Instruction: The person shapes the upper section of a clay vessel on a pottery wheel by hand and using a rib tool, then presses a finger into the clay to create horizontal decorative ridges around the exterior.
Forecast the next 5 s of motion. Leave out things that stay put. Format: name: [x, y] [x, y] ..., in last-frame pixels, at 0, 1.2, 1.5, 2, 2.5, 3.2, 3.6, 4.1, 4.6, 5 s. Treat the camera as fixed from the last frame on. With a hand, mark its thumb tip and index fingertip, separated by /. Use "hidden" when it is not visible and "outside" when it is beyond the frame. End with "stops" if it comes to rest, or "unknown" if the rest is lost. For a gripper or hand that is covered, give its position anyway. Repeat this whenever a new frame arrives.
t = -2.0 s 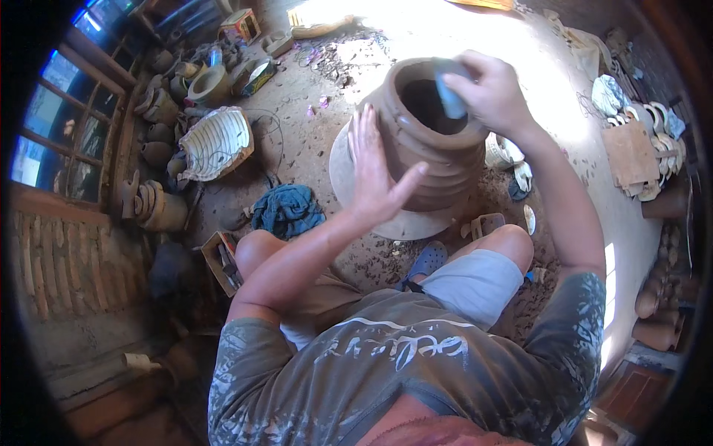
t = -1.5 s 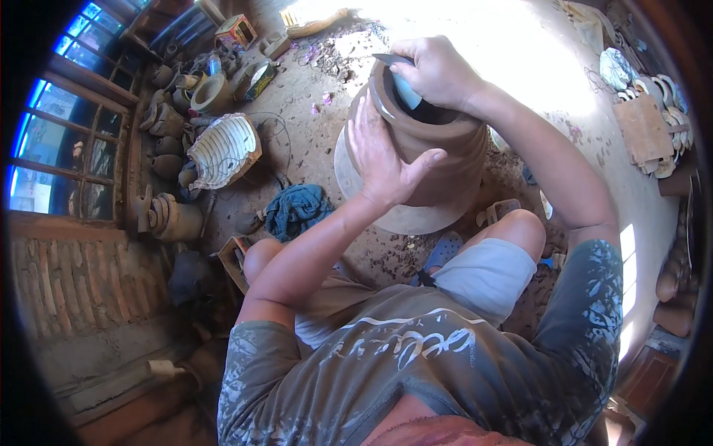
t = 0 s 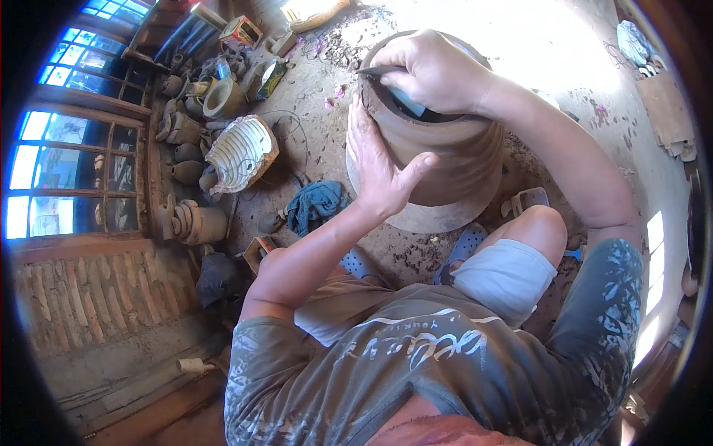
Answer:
round pottery wheel: [421, 212] [448, 201] [449, 209] [439, 228] [413, 228] [406, 229] [404, 232] [411, 226] [405, 229] [420, 228]
blue rib tool: [408, 100] [538, 61] [558, 57] [551, 50] [457, 42] [414, 101] [509, 91] [551, 132] [510, 123] [504, 134]
trimmed strip of clay: [374, 71] [509, 58] hidden hidden hidden hidden hidden hidden hidden hidden
left hand: [437, 163]/[363, 97] [333, 46]/[347, 39] [378, 67]/[376, 40] [418, 156]/[343, 96] [407, 135]/[354, 70] [441, 152]/[374, 91] [406, 142]/[378, 69] [439, 155]/[373, 103] [395, 151]/[335, 80] [445, 176]/[368, 125]
right hand: [384, 74]/[371, 65] [515, 44]/[486, 20] [553, 61]/[547, 53] [546, 39]/[535, 31] [446, 31]/[442, 26] [394, 79]/[379, 72] [500, 94]/[484, 84] [542, 123]/[536, 114] [503, 112]/[506, 104] [502, 118]/[506, 108]

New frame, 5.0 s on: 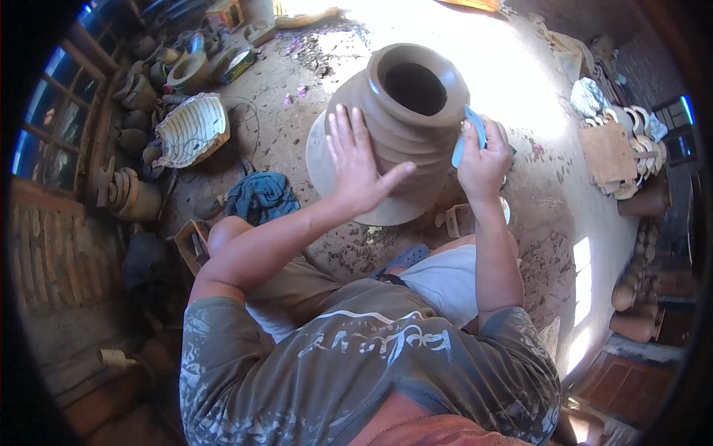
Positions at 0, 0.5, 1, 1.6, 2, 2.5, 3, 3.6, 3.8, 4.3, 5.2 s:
round pottery wheel: [385, 205] [321, 162] [375, 203] [382, 204] stops
blue rib tool: [468, 136] [476, 135] [461, 173] [426, 140] [421, 147] [427, 161] [417, 165] [427, 164] [424, 163] [433, 182] [421, 196]
left hand: [408, 167]/[353, 109] [414, 206]/[396, 149] [377, 163]/[349, 84] [381, 168]/[340, 88] [379, 166]/[341, 90] [379, 167]/[342, 91] [377, 166]/[337, 89] [379, 169]/[338, 90] [381, 167]/[341, 88] [384, 171]/[342, 88] [386, 171]/[337, 92]
right hand: [469, 123]/[473, 117] [479, 122]/[481, 114] [462, 164]/[461, 145] [431, 152]/[420, 136] [438, 158]/[425, 146] [435, 173]/[426, 159] [431, 176]/[420, 162] [428, 177]/[420, 163] [427, 174]/[421, 159] [435, 198]/[429, 183] [425, 206]/[417, 195]

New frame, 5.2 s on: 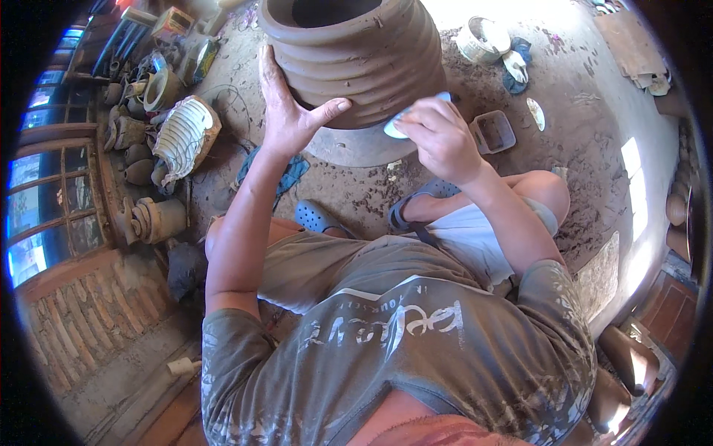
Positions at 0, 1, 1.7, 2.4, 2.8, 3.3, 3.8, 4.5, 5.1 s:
ridged clay vessel: [350, 56] [345, 46] [335, 49] [347, 43] stops
round pottery wheel: [361, 145] [364, 141] [292, 143] [352, 149] [360, 147] stops
blue rib tool: [405, 120] [414, 155] [422, 164] [420, 5] [418, 68] [389, 41] [379, 71] [380, 84] [383, 83]
left hand: [352, 107]/[265, 49] [392, 117]/[295, 74] [396, 155]/[398, 153] [371, 40]/outside [326, 66]/[256, 26] [333, 81]/[269, 28] [319, 81]/[267, 24] [335, 87]/[270, 25] [337, 87]/[270, 26]
right hand: [416, 131]/[400, 122] [404, 137]/[427, 79] [426, 138]/[412, 129] [416, 5]/outside [415, 62]/[404, 46] [399, 49]/[386, 45] [408, 68]/[377, 61] [401, 85]/[380, 75] [401, 83]/[383, 73]

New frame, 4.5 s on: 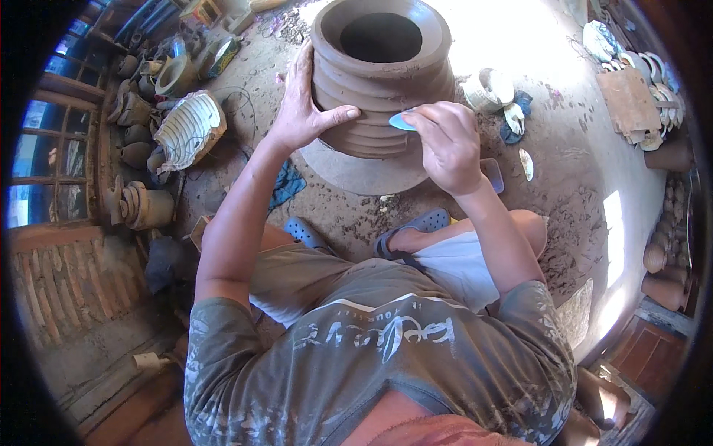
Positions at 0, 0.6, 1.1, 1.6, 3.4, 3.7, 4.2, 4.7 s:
blue rib tool: [403, 120] [406, 121] [411, 131] [404, 125] [408, 144] [415, 136] [402, 153] [409, 139]
right hand: [421, 125]/[406, 113] [421, 123]/[408, 112] [425, 143]/[413, 129] [419, 136]/[406, 123] [427, 159]/[417, 147] [417, 152]/[408, 141] [425, 163]/[418, 160] [411, 158]/[407, 151]

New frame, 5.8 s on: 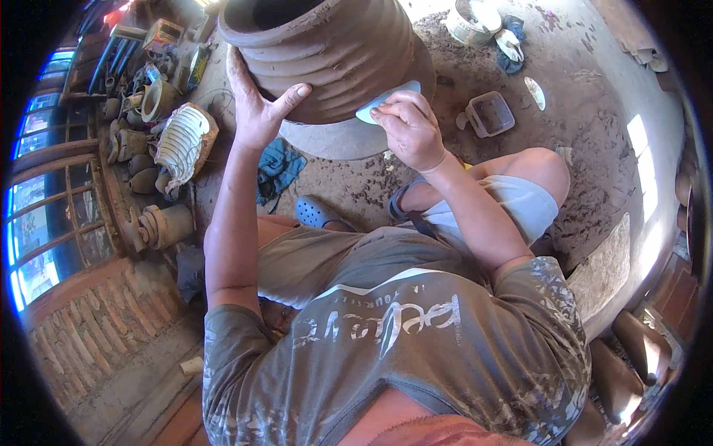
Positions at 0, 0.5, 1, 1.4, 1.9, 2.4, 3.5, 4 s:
ridged clay vessel: [319, 54] [317, 42] [326, 36] [318, 41] [309, 33] [288, 15] [316, 41] [306, 43]
round pottery wheel: [343, 138] [343, 138] [358, 127] [366, 124] [349, 113] stops
blue rib tool: [387, 101] [406, 135] [424, 133] [437, 132] stops
left hand: [310, 90]/[236, 45] [304, 87]/[234, 38] [320, 44]/[287, 2] [327, 38]/[295, 25] [181, 3]/outside [175, 6]/outside [242, 57]/[233, 39] [238, 55]/[217, 38]
right hand: [380, 121]/[373, 115] [405, 142]/[405, 140] [414, 52]/[414, 27] [354, 19]/outside outside outside [541, 182]/[542, 183] [560, 224]/[567, 230]

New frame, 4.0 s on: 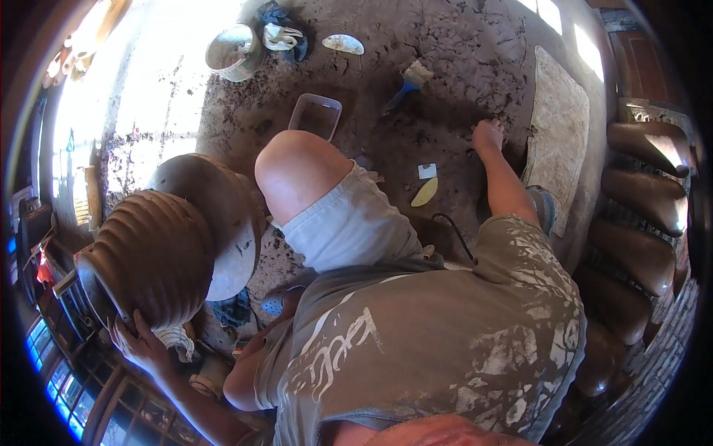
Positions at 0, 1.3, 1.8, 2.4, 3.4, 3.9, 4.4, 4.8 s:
ridged clay vessel: [147, 262] [148, 262] [147, 262] [144, 270] [139, 296] stops
small lump of clay: hidden hidden hidden [429, 70] [237, 313] [230, 294] [201, 298] [178, 323]
left hand: [133, 314]/[116, 314] [133, 318]/[119, 319] [136, 315]/[119, 315] [140, 304]/[125, 305] [210, 320]/[249, 312] [237, 291]/[245, 277] [197, 303]/[217, 286] [167, 319]/[159, 310]
right hand: [475, 128]/[487, 125] [458, 93]/[468, 87] [458, 87]/[464, 87] [434, 60]/[428, 62] [250, 307]/[226, 306] [237, 302]/[224, 300] [210, 300]/[197, 299] [186, 295]/[174, 290]

